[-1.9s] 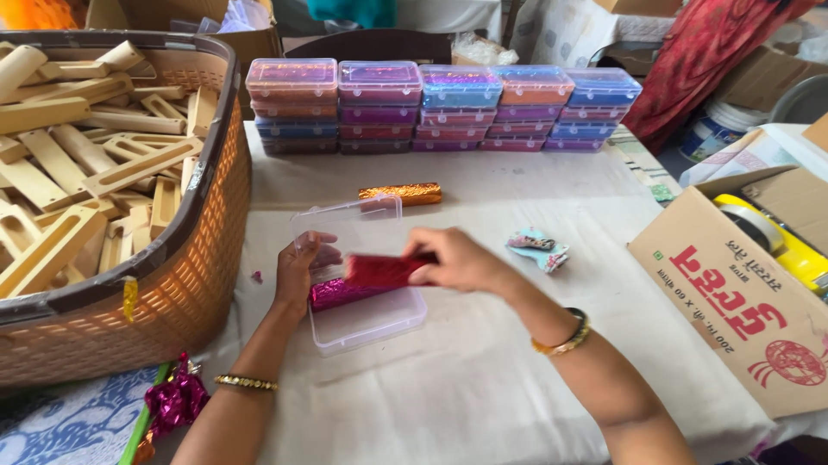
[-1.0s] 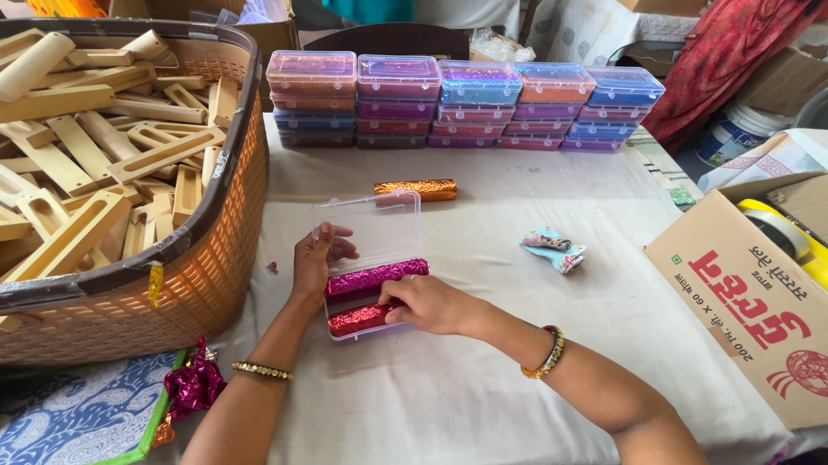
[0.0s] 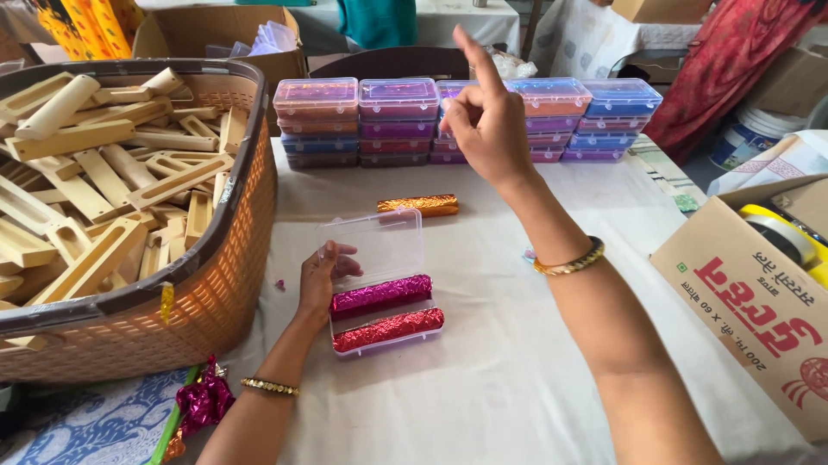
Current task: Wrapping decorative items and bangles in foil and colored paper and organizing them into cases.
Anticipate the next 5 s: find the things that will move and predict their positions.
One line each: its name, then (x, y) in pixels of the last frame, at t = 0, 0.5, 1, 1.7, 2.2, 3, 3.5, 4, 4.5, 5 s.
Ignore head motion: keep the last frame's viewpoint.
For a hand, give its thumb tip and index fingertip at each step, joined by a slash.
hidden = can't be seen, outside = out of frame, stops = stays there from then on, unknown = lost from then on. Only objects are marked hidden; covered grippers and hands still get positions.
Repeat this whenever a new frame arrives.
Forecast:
orange foil-wrapped roll: (418, 205) (414, 210) (417, 211) (421, 214) (417, 212) (385, 291) (374, 308) (375, 310) (390, 310) (392, 312)
left hand: (331, 242)/(352, 254) (333, 242)/(355, 254) (336, 242)/(357, 255) (337, 242)/(358, 256) (334, 240)/(357, 253) (333, 239)/(356, 251) (332, 242)/(355, 253) (313, 235)/(351, 243) (371, 333)/(382, 316) (363, 352)/(381, 272)
right hand: (446, 117)/(457, 56) (420, 191)/(416, 184) (417, 204)/(415, 199) (418, 209)/(417, 205) (420, 212)/(421, 207) (408, 284)/(400, 275) (382, 313)/(379, 302) (403, 300)/(403, 279) (417, 345)/(401, 297) (414, 354)/(395, 308)

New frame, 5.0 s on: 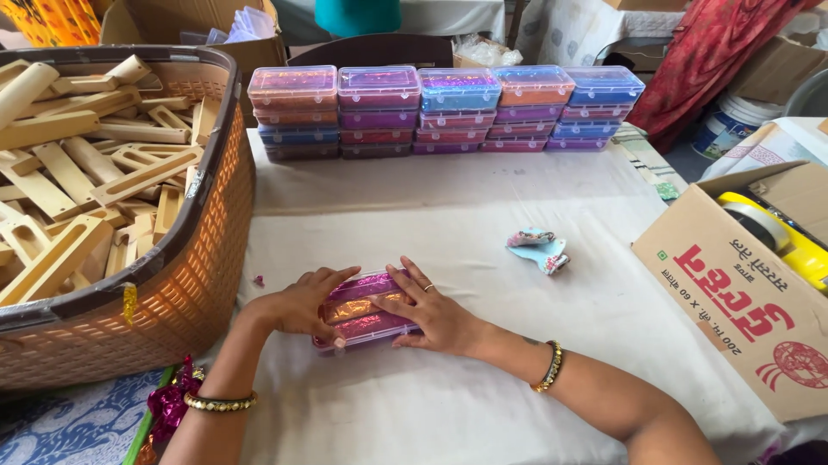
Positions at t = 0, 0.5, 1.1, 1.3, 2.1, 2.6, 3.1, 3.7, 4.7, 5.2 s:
clear plastic hinged case: (367, 313) (373, 304) (414, 243) (407, 234) (297, 74) (304, 61) (299, 60) (272, 54) stops
red foil-wrapped roll: (371, 325) (373, 317) (410, 256) (404, 249) (290, 87) (296, 74) (288, 73) (304, 21) hidden hidden
orange foil-wrapped roll: (366, 307) (367, 299) (408, 240) (402, 234) (293, 72) (297, 61) (291, 60) (306, 6) hidden hidden
magenta foil-wrapped roll: (364, 289) (358, 282) (403, 224) (398, 218) (294, 64) (297, 54) (291, 52) outside hidden hidden
rounded pale wooden piece: (19, 94) (19, 94) (19, 94) (19, 94) (19, 94) (19, 94) (19, 94) (19, 94) (19, 94) outside
left hand: (338, 348)/(358, 266) (328, 329)/(316, 286) (357, 254)/(338, 233) (367, 251)/(350, 238) (271, 80)/(255, 88) (309, 81)/(320, 72) (309, 90)/(310, 66) (340, 316)/(373, 229) outside/(34, 115) (19, 224)/(95, 168)
right hand: (392, 349)/(371, 303) (401, 332)/(399, 269) (444, 255)/(454, 224) (443, 254)/(455, 221) (426, 297)/(417, 272) (427, 294)/(417, 278) (428, 298)/(418, 282) (421, 286)/(414, 288) (522, 271)/(525, 243) (531, 277)/(532, 247)

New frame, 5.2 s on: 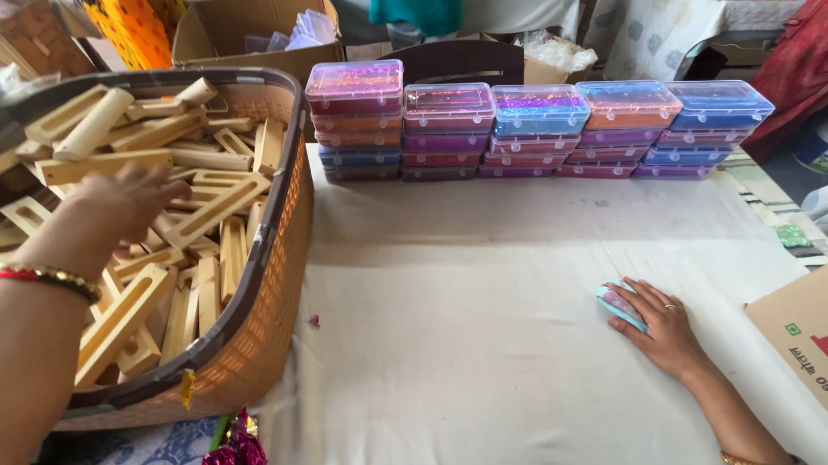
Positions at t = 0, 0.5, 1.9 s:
rounded pale wooden piece: (94, 125) (124, 126) (181, 155)
left hand: (130, 237)/(194, 186) (133, 236)/(179, 190) (229, 220)/(233, 201)

